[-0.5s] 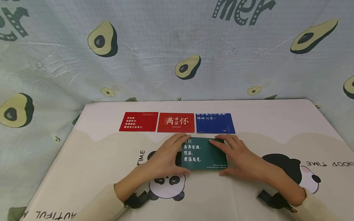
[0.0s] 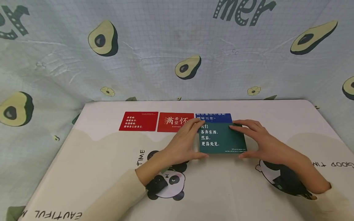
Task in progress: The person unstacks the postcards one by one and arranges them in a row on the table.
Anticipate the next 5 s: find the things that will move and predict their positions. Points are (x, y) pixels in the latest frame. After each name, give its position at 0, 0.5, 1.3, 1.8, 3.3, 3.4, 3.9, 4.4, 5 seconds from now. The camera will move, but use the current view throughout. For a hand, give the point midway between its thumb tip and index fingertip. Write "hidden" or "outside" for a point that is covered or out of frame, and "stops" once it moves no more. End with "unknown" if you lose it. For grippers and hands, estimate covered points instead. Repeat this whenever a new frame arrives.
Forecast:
dark green postcard with white text: (222, 138) (232, 132) (247, 124) (253, 123) stops
left hand: (204, 139) (213, 132) (227, 125) (233, 123) stops
right hand: (232, 143) (242, 137) (256, 129) (261, 128) stops

